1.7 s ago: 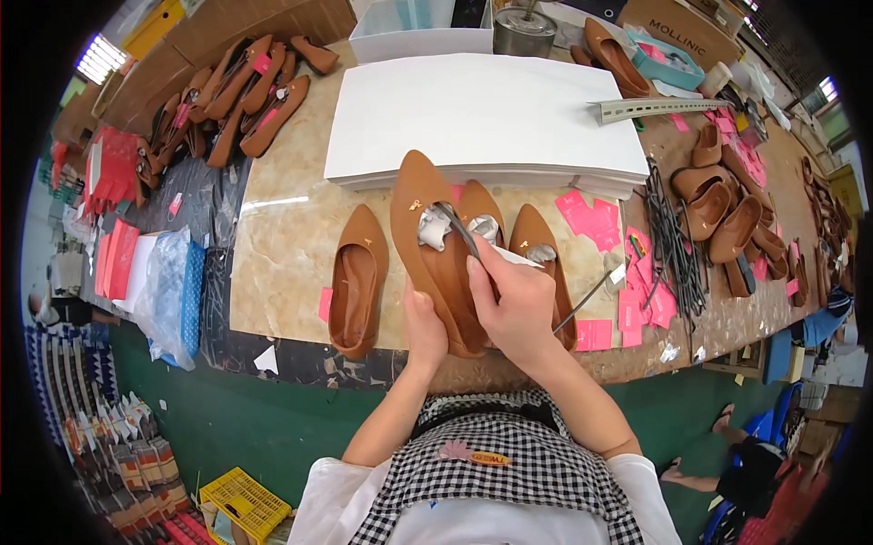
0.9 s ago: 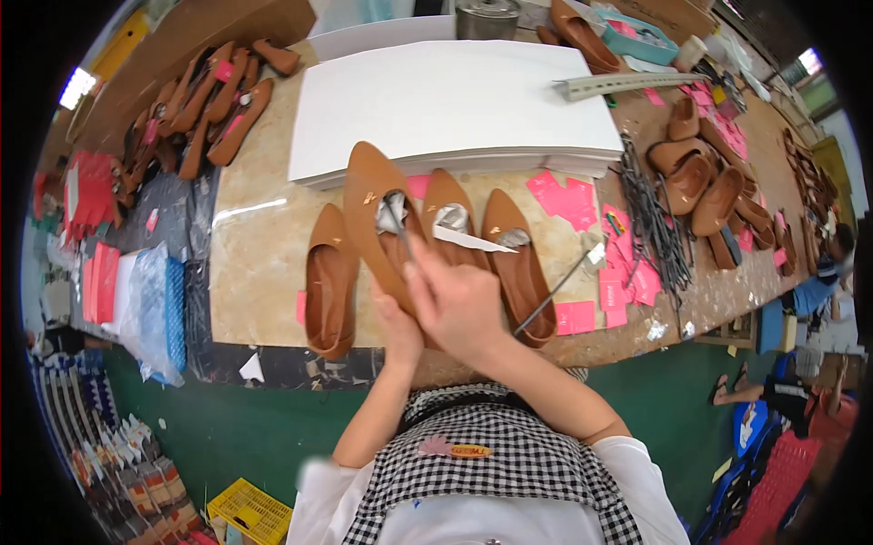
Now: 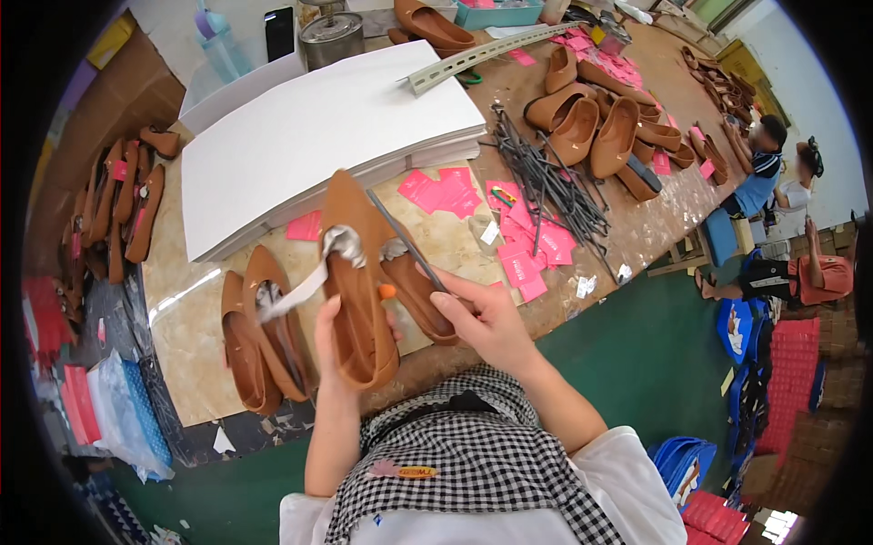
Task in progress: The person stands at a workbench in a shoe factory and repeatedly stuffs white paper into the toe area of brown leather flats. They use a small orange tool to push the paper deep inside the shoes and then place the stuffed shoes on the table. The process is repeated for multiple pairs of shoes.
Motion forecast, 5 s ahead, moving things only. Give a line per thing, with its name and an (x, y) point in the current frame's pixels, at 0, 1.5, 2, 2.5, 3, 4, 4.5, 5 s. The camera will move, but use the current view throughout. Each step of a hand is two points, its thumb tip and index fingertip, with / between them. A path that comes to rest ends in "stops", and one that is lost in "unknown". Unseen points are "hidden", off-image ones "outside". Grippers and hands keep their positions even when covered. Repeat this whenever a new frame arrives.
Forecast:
brown pointed flat shoe: (357, 279) (308, 317) (308, 317) (308, 317) (308, 317) (309, 287) hidden hidden
brown pointed flat shoe: (413, 286) (413, 286) (380, 280) (342, 272) (328, 265) (343, 310) hidden hidden
dark plastic shoe support stick: (408, 243) (306, 329) (306, 329) (306, 329) (306, 329) hidden hidden hidden
dark plastic shoe support stick: hidden hidden hidden (470, 239) (358, 274) (351, 326) hidden hidden
left hand: (329, 300)/(370, 280) (386, 316)/(365, 277) (349, 289)/(392, 283) (317, 294)/(345, 272) (310, 294)/(322, 266) (326, 338)/(315, 315) unknown
right hand: (441, 307)/(427, 263) (605, 243)/(611, 241) (598, 252)/(605, 254) (466, 250)/(466, 240) (401, 323)/(383, 289) (440, 295)/(429, 279) (440, 282)/(430, 265) (586, 191)/(581, 172)

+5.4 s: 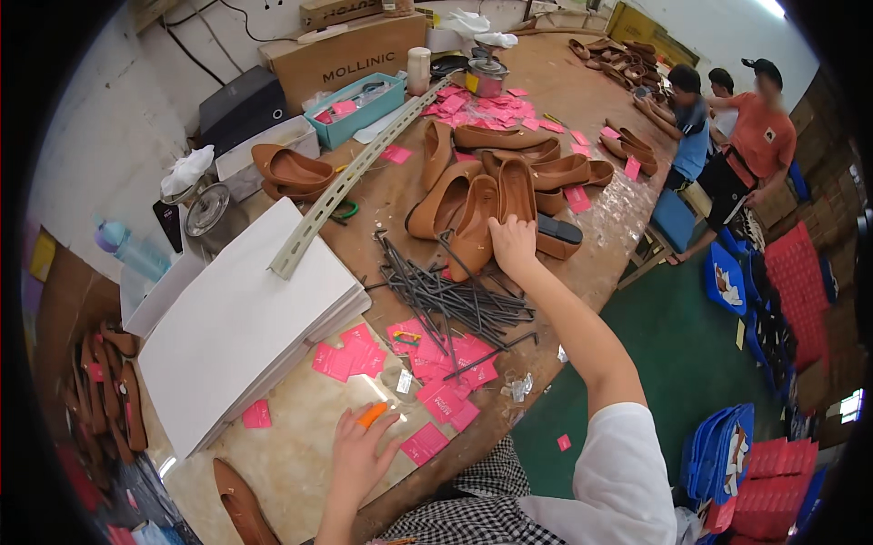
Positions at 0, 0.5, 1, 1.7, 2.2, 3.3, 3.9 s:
brown pointed flat shoe: (473, 228) (293, 355) (307, 514) (301, 481) (293, 491) stops
brown pointed flat shoe: (517, 202) (280, 313) (333, 489) (344, 477) (324, 460) stops
brown pointed flat shoe: (439, 204) (439, 204) (439, 204) (361, 417) (340, 440) (339, 436) (326, 433)
white stuffing paper sheet: (245, 320) (245, 320) (245, 320) (245, 320) (238, 321) (343, 436) (319, 427)
left hand: (401, 442)/(396, 420) (312, 467)/(298, 443) (307, 521)/(282, 504) (403, 543)/(388, 528) (225, 317)/(206, 295) (424, 485)/(410, 483) (240, 342)/(213, 318)
right hand: (498, 237)/(498, 233) (339, 339)/(342, 339) (322, 434)/(289, 430) (415, 466)/(396, 455) (400, 480)/(372, 460) (351, 431)/(341, 425) (374, 418)/(354, 389)

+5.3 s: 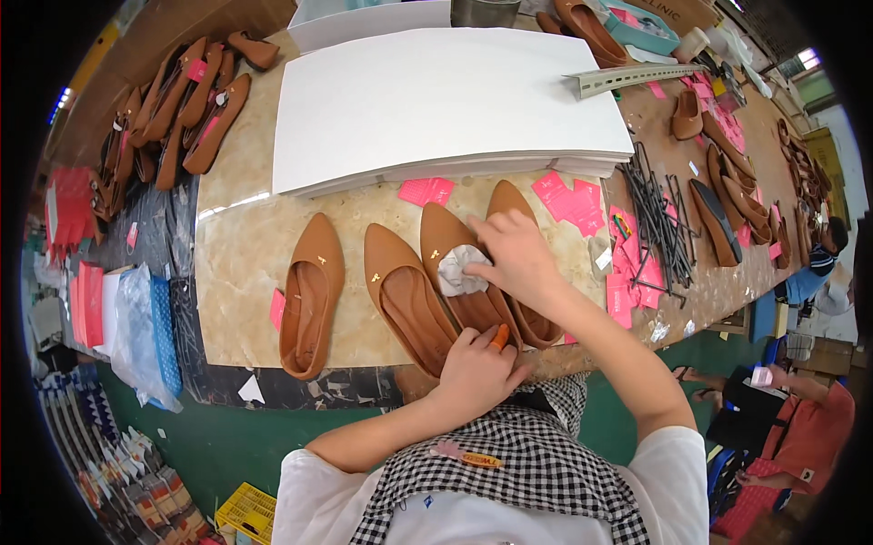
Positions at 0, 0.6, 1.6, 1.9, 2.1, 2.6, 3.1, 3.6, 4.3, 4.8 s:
brown pointed flat shoe: (406, 297) (406, 297) (399, 289) (397, 295) (400, 288) (382, 279) (426, 242) (413, 253) (357, 293) (355, 295)
dark plastic shoe support stick: hidden hidden hidden hidden hidden (685, 232) (473, 264) (446, 253) (357, 301) (350, 312)
dark plastic shoe support stick: hidden hidden hidden hidden hidden hidden hidden hidden (653, 208) (621, 215)
white stuffing paper sheet: (462, 270) (460, 254) (460, 254) (460, 254) (460, 254) (460, 254) (460, 254) (460, 254) (460, 254) (453, 241)
white stuffing paper sheet: (447, 102) (448, 95) (399, 300) (381, 280) (384, 271) (367, 249) (423, 213) (413, 222) (365, 271) (361, 269)
left hand: (521, 364)/(497, 353) (487, 109)/(478, 87) (475, 362)/(459, 370) (464, 358)/(446, 360) (449, 351)/(439, 345) (360, 307)/(392, 279) (384, 274)/(420, 243) (394, 304)/(405, 258) (359, 302)/(327, 274) (426, 287)/(462, 275)
right hand: (467, 267)/(468, 234) (547, 301)/(549, 265) (402, 296)/(403, 291) (395, 262)/(389, 248) (408, 250)/(403, 226) (684, 252)/(687, 256) (508, 332)/(490, 280) (466, 299)/(458, 265) (660, 230)/(658, 206) (625, 259)/(625, 231)

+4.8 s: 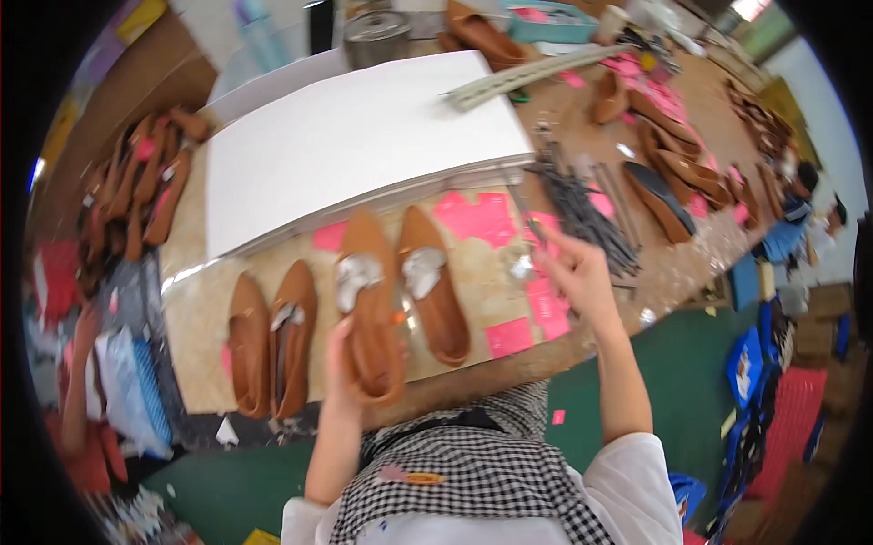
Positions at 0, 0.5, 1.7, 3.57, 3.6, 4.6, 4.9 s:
brown pointed flat shoe: (368, 307) (341, 292) hidden (380, 308) (382, 306) (345, 288) (331, 291)
dark plastic shoe support stick: (528, 218) (351, 290) outside hidden hidden hidden hidden
dark plastic shoe support stick: hidden hidden hidden (612, 189) (607, 190) (367, 292) (347, 302)
white stuffing paper sheet: (357, 278) (334, 269) hidden (366, 286) (368, 285) (344, 267) (322, 273)
left hand: (339, 324)/(377, 307) (324, 333)/(336, 302) (638, 361)/(627, 355) (339, 324)/(380, 314) (341, 322)/(380, 312) (314, 321)/(339, 296) (318, 338)/(343, 310)
right hand: (540, 262)/(538, 234) (378, 330)/(371, 300) outside (607, 206)/(609, 198) (599, 206)/(601, 195) (396, 338)/(382, 311) (362, 331)/(364, 303)

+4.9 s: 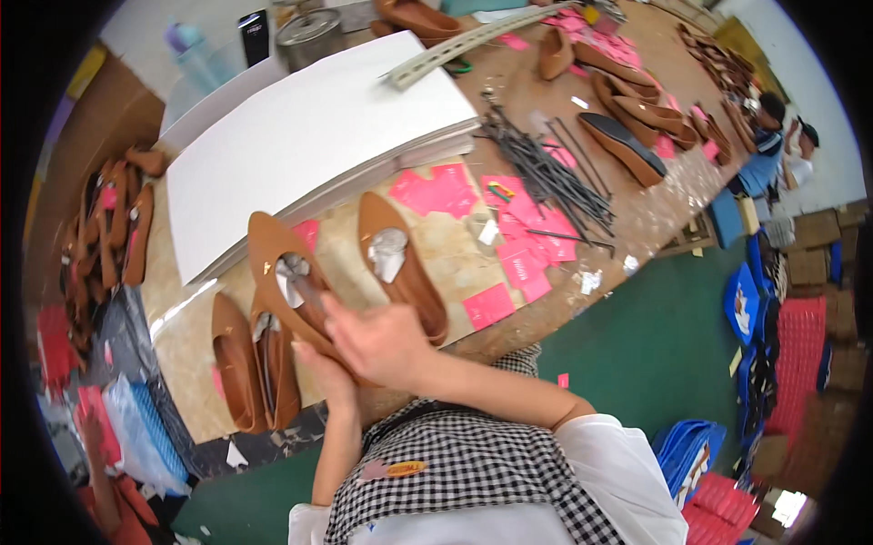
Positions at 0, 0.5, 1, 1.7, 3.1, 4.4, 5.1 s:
brown pointed flat shoe: (300, 293) (307, 336) stops
brown pointed flat shoe: (400, 267) (400, 267) (390, 288) (348, 307) (350, 310) (347, 309) (342, 296)
dark plastic shoe support stick: (316, 300) (306, 352) stops
dark plastic shoe support stick: (584, 155) (585, 152) (624, 191) (634, 207) stops
dark plastic shoe support stick: (575, 157) (575, 157) (575, 157) (607, 172) (621, 194) (628, 216) (628, 216)
white stuffing paper sheet: (387, 253) (387, 253) (384, 264) (339, 290) (343, 294) (340, 293) (327, 281)
white stuffing paper sheet: (291, 277) (300, 305) stops
left hand: (298, 342)/(319, 310) (381, 312)/(352, 278) (359, 309)/(397, 295) (325, 335)/(365, 318) (330, 335)/(364, 316) (325, 335)/(365, 319) (314, 320)/(356, 295)
right hand: (334, 326)/(332, 297) (589, 198)/(591, 192) (630, 199)/(629, 188) (610, 184)/(603, 161) (630, 214)/(636, 214) (591, 214)/(572, 197) (425, 286)/(429, 275)

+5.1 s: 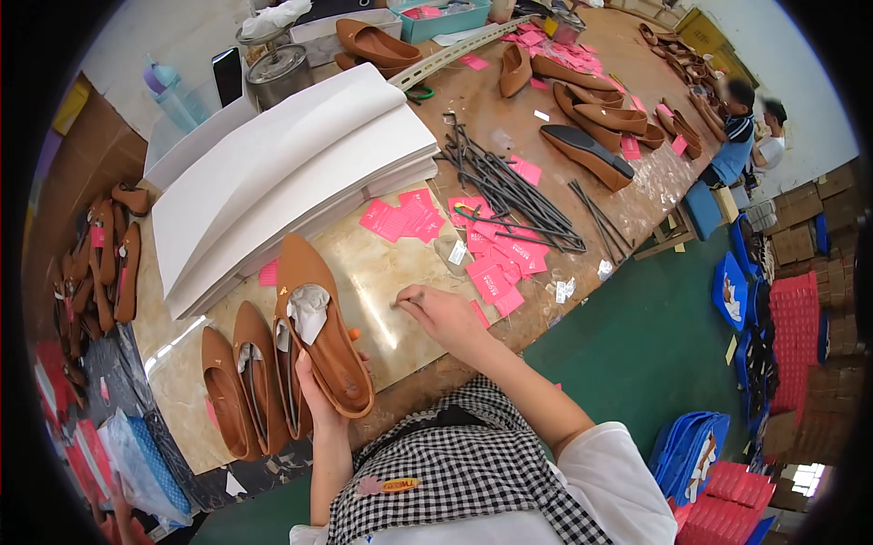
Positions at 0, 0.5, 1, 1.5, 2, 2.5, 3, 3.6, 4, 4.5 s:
brown pointed flat shoe: (291, 375) (291, 375) (291, 375) (284, 352) (49, 318) hidden hidden hidden hidden hidden
brown pointed flat shoe: (322, 324) (320, 307) (350, 330) (334, 352) (58, 297) hidden hidden hidden hidden hidden
brown flat shoe with black sole: (587, 155) (587, 155) (587, 155) (587, 155) (587, 155) (587, 155) (587, 155) (587, 155) (587, 155) (558, 163)
brown pointed flat shoe: (611, 119) (611, 119) (611, 119) (611, 119) (611, 119) (611, 119) (611, 119) (579, 121) (374, 329) (332, 321)
brown pointed flat shoe: (582, 120) (582, 120) (582, 120) (582, 120) (582, 120) (582, 120) (582, 120) (581, 139) (302, 387) (275, 359)
dark plastic shoe support stick: (406, 300) (336, 314) (365, 336) (336, 368) hidden hidden hidden hidden hidden hidden
white stuffing paper sheet: (307, 311) (314, 296) (342, 302) (336, 338) (50, 299) hidden hidden hidden hidden hidden
left hand: (297, 348)/(336, 322) (308, 340)/(309, 311) (360, 346)/(338, 322) (319, 358)/(290, 328) (52, 334)/(46, 318) (192, 376)/(172, 346) (238, 423)/(232, 417) (272, 348)/(237, 321) (275, 390)/(277, 376) (281, 390)/(248, 358)
right hand: (398, 309)/(401, 298) (377, 352)/(361, 325) (374, 348)/(362, 328) (411, 307)/(402, 298) (371, 323)/(360, 310) (573, 207)/(573, 184) (591, 145)/(587, 130) (580, 105)/(578, 100) (413, 293)/(395, 289) (557, 183)/(562, 178)

